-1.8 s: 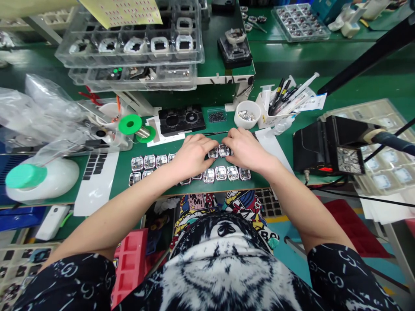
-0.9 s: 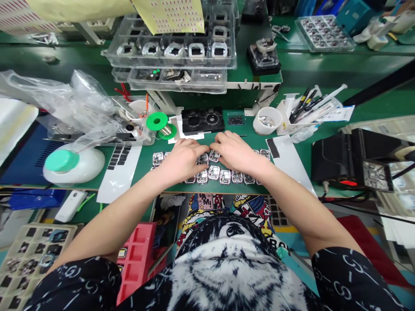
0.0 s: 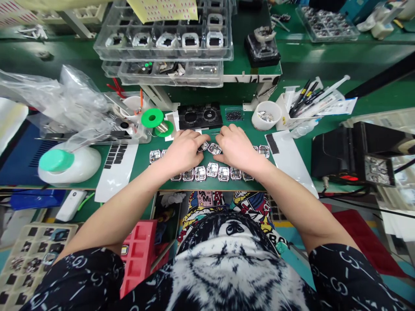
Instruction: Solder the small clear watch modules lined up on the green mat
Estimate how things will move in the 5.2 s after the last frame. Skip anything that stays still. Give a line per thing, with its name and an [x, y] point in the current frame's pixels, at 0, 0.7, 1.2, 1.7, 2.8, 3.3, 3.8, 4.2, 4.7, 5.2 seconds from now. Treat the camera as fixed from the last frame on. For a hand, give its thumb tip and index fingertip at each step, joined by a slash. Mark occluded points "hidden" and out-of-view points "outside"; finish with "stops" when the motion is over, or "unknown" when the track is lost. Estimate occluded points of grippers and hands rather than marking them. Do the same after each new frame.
small clear watch module: hidden hidden hidden hidden [176, 155] [180, 152] [176, 145] [176, 145] [182, 154] [180, 152]
left hand: [200, 151]/[210, 141] [203, 149]/[203, 137] [202, 148]/[204, 139] [206, 155]/[213, 144] [183, 161]/[180, 149] [177, 156]/[186, 147] [176, 149]/[179, 137] [181, 148]/[178, 141] [177, 158]/[190, 148] [157, 161]/[159, 149]
right hand: [214, 155]/[219, 143] [221, 150]/[208, 148] [217, 156]/[217, 146] [219, 156]/[221, 144] [193, 157]/[192, 146] [192, 162]/[199, 148] [198, 155]/[187, 151] [198, 155]/[194, 151] [198, 158]/[198, 148] [188, 156]/[183, 147]

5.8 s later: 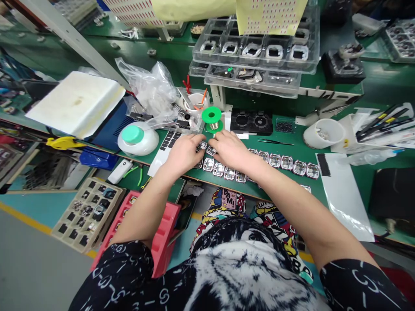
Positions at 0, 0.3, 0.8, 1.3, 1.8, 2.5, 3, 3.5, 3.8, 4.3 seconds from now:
small clear watch module: [211, 149] [213, 149] [213, 149] [215, 148] [219, 148] stops
small clear watch module: hidden hidden hidden hidden hidden [196, 163] [192, 160] [190, 161] [187, 159] [186, 161]
small clear watch module: [199, 163] [199, 163] [199, 163] [199, 163] [201, 164] [204, 165] [204, 168] [202, 174] [202, 174] [199, 173]
left hand: [202, 149]/[207, 140] [197, 146]/[208, 139] [202, 147]/[203, 138] [205, 149]/[204, 139] [204, 152]/[216, 144] [202, 164]/[201, 152] [185, 165]/[195, 157] [194, 161]/[192, 154] [189, 162]/[193, 155] [187, 167]/[194, 158]
right hand: [216, 152]/[213, 146] [213, 153]/[218, 142] [216, 152]/[210, 144] [217, 153]/[218, 145] [218, 155]/[221, 143] [211, 169]/[214, 155] [205, 175]/[208, 164] [202, 179]/[208, 168] [199, 182]/[209, 167] [206, 176]/[202, 167]

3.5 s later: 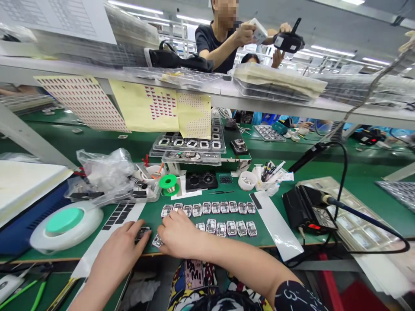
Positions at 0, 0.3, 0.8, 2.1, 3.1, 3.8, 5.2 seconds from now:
small clear watch module: [158, 240] [157, 240] [157, 239] [162, 229] stops
small clear watch module: hidden hidden hidden hidden [176, 236] [169, 243] [172, 231]
left hand: [148, 231]/[146, 224] [141, 235]/[147, 224] [139, 241]/[148, 226] [148, 241]/[157, 226] [173, 244]/[183, 231] [175, 253]/[171, 238] [168, 237]/[178, 224]
right hand: [158, 250]/[165, 233] [154, 256]/[166, 232] [162, 245]/[158, 234] [168, 233]/[171, 221] [191, 236]/[193, 226] [188, 242]/[184, 228] [185, 241]/[189, 225]

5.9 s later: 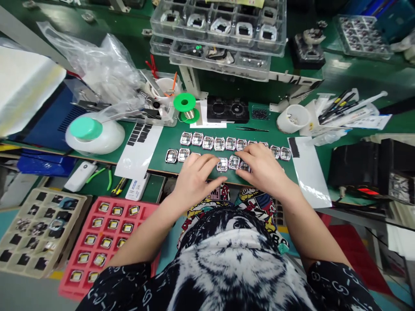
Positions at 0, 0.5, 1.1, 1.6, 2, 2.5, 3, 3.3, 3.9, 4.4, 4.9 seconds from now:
small clear watch module: [222, 164] [224, 168] [221, 173] [220, 175] [222, 175] [220, 165] [217, 164] stops
small clear watch module: [257, 168] [257, 168] [257, 168] [257, 168] [257, 168] [257, 168] [257, 168] [257, 169] [254, 177] [257, 178] [258, 177]
left hand: [223, 176]/[219, 160] [225, 172]/[229, 163] [226, 179]/[224, 169] [222, 184]/[222, 174] [221, 183]/[227, 175] [218, 170]/[227, 160] [239, 181]/[239, 167] [255, 178]/[251, 163] [244, 177]/[254, 171] [244, 177]/[259, 174] [251, 177]/[250, 166]
right hand: [237, 167]/[235, 153] [240, 168]/[235, 160] [232, 173]/[236, 159] [233, 173]/[234, 162] [242, 168]/[234, 166] [232, 171]/[233, 162] [265, 168]/[261, 157] [262, 175]/[261, 163] [256, 186]/[260, 167] [260, 185]/[266, 174] [259, 185]/[261, 173]

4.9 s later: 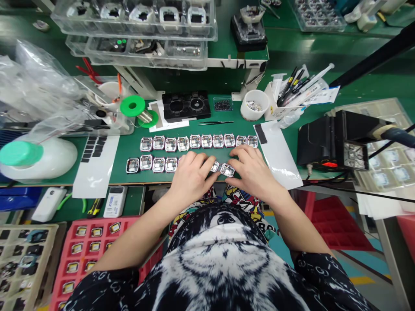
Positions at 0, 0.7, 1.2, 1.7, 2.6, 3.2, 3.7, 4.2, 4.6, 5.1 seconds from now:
small clear watch module: [228, 170] [227, 165] [222, 163] hidden hidden hidden hidden [221, 163] stops
small clear watch module: [254, 163] [254, 163] [254, 163] [251, 165] [252, 163] [247, 164] [243, 163] stops
left hand: [217, 172]/[215, 160] [210, 169]/[215, 159] [208, 169]/[214, 158] [241, 177]/[243, 162] [236, 166]/[251, 160] [239, 167]/[246, 159] [237, 168]/[245, 160] [225, 130]/[225, 127] [226, 119]/[226, 118] [247, 137]/[248, 138]
right hand: [228, 178]/[228, 165] [229, 173]/[226, 161] [220, 173]/[224, 159] [259, 171]/[258, 154] [258, 169]/[264, 163] [252, 171]/[254, 157] [244, 170]/[248, 158] [246, 168]/[250, 151] [250, 170]/[253, 156] [256, 172]/[261, 150]

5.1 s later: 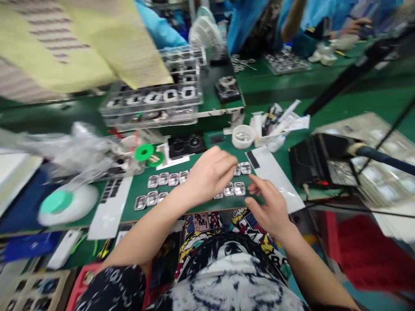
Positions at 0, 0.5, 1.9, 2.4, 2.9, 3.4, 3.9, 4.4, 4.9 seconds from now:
black tweezers: hidden [263, 209] [262, 189] [261, 189] [260, 189] [259, 190] [264, 185] [261, 187] [261, 188]
left hand: [235, 168]/[237, 168] [251, 208]/[254, 204] [245, 174]/[250, 157] stops
right hand: [248, 199]/[250, 178] [268, 208]/[253, 189] [255, 182]/[250, 172] [253, 180]/[246, 171] [251, 181]/[245, 172] [252, 181]/[244, 170] [255, 176]/[250, 168] [252, 178]/[245, 169] [252, 178]/[245, 170]

